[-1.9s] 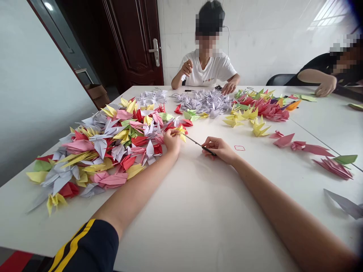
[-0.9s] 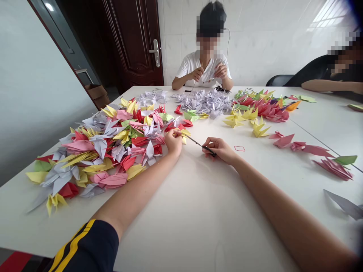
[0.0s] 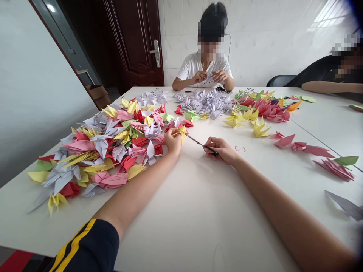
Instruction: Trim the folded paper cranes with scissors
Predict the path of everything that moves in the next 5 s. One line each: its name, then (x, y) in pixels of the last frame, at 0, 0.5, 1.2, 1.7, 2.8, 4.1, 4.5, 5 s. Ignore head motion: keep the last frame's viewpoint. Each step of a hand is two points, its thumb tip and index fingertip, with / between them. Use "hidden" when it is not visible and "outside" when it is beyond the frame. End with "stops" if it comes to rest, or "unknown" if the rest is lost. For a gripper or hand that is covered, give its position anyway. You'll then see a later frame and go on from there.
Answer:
black-handled scissors: (203, 146) (203, 144) (205, 140) (216, 131) (214, 132) (223, 133) (225, 136) (238, 134)
yellow paper crane: (181, 131) (184, 132) (185, 131) (196, 135) (201, 141) (218, 126) (218, 125) (240, 117)
left hand: (180, 135)/(179, 132) (181, 135)/(181, 132) (184, 133)/(182, 132) (201, 136)/(195, 136) (204, 141)/(197, 140) (199, 135)/(196, 139) (198, 137)/(196, 139) (197, 139)/(197, 140)
right hand: (203, 149)/(207, 148) (205, 147)/(208, 147) (206, 147)/(208, 142) (210, 142)/(212, 134) (208, 144)/(211, 137) (217, 133)/(226, 134) (223, 135)/(231, 137) (234, 131)/(242, 134)

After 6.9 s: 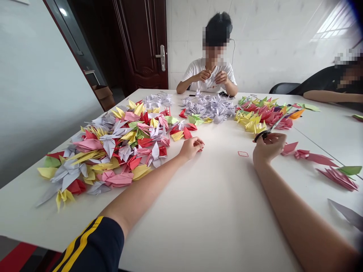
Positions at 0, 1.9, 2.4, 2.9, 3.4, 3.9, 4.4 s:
black-handled scissors: (270, 130) (232, 137) (234, 137) (215, 137) stops
yellow paper crane: (129, 136) hidden (142, 116) (203, 151) (207, 148) (206, 148) (205, 146)
right hand: (259, 134)/(271, 137) (227, 141)/(237, 144) (228, 139)/(239, 142) (212, 143)/(210, 140) (210, 144)/(210, 141) (209, 150)/(210, 141) (209, 151)/(211, 141)

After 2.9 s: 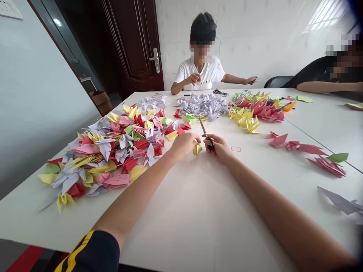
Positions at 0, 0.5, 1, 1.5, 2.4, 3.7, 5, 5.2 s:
black-handled scissors: (206, 135) (206, 135) (205, 136) (205, 137) (205, 137) (199, 147) stops
yellow paper crane: (197, 150) (201, 146) (200, 146) (199, 144) (189, 138) (185, 132) stops
left hand: (195, 143)/(199, 144) (199, 145)/(201, 139) (198, 143)/(198, 140) (195, 141)/(193, 131) (190, 138)/(190, 136) (182, 135)/(184, 129) (182, 136)/(182, 131) (181, 136)/(182, 132)
right hand: (203, 141)/(202, 138) (201, 142)/(203, 139) (201, 147)/(203, 139) (201, 148)/(203, 139) (202, 143)/(203, 140) (196, 153)/(199, 149) stops

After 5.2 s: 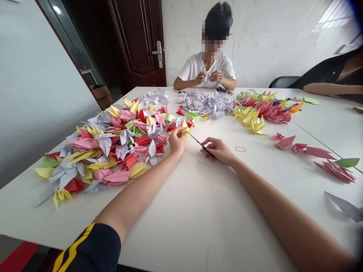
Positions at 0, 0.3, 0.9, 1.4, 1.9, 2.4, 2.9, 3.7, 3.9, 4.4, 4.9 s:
black-handled scissors: (202, 146) (201, 146) (200, 146) (200, 146) (205, 141) (215, 132) (214, 131) (213, 134) (215, 132) (216, 132) (219, 131)
yellow paper crane: (185, 131) (183, 131) (185, 131) (186, 133) (182, 130) (197, 137) (202, 141) (205, 145) (205, 144) (205, 142) (205, 139)
left hand: (184, 133)/(185, 129) (183, 133)/(184, 128) (181, 135)/(186, 128) (181, 135)/(187, 129) (179, 133)/(182, 129) (196, 137)/(196, 137) (199, 141)/(202, 141) (203, 144)/(203, 146) (204, 144)/(202, 147) (202, 143)/(201, 146) (201, 139)/(198, 143)
right hand: (199, 151)/(202, 148) (199, 151)/(202, 148) (200, 151)/(201, 149) (200, 151)/(200, 148) (203, 146)/(202, 142) (208, 142)/(212, 136) (205, 143)/(212, 136) (205, 140)/(213, 139) (207, 140)/(214, 139) (211, 141)/(214, 137) (212, 140)/(216, 134)

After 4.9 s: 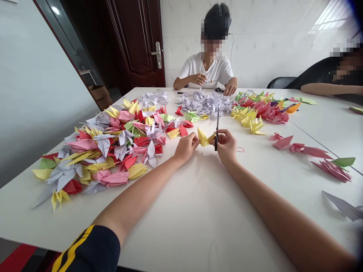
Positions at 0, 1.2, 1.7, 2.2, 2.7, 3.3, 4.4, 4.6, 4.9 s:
left hand: (200, 140)/(197, 143) (203, 140)/(197, 137) (204, 140)/(201, 138) (206, 139)/(206, 137) (206, 138)/(204, 136) (205, 138)/(205, 136) (209, 138)/(205, 133) stops

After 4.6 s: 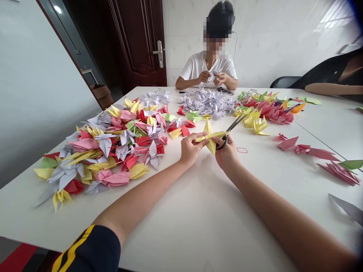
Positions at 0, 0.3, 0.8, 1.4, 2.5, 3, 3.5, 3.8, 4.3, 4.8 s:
black-handled scissors: (227, 131) (227, 132) (226, 132) (224, 131) (215, 135) (213, 136) (206, 140) (204, 142) (203, 143) (220, 130)
yellow paper crane: (210, 138) (210, 138) (211, 138) (207, 137) (201, 141) (204, 140) (183, 129) (180, 128) (182, 128) (222, 109)
left hand: (213, 139)/(208, 133) (212, 139)/(208, 133) (210, 140)/(212, 135) (205, 137)/(202, 129) (203, 134)/(196, 144) (210, 145)/(201, 143) (184, 127)/(183, 134) (177, 127)/(178, 132) (180, 126)/(179, 132) (176, 125)/(179, 131)
right hand: (212, 138)/(220, 136) (212, 138)/(219, 136) (213, 139)/(218, 139) (210, 141)/(218, 136) (206, 143)/(213, 138) (206, 142)/(213, 138) (206, 143)/(210, 142) (206, 146)/(209, 145) (203, 147)/(207, 146) (218, 130)/(221, 136)

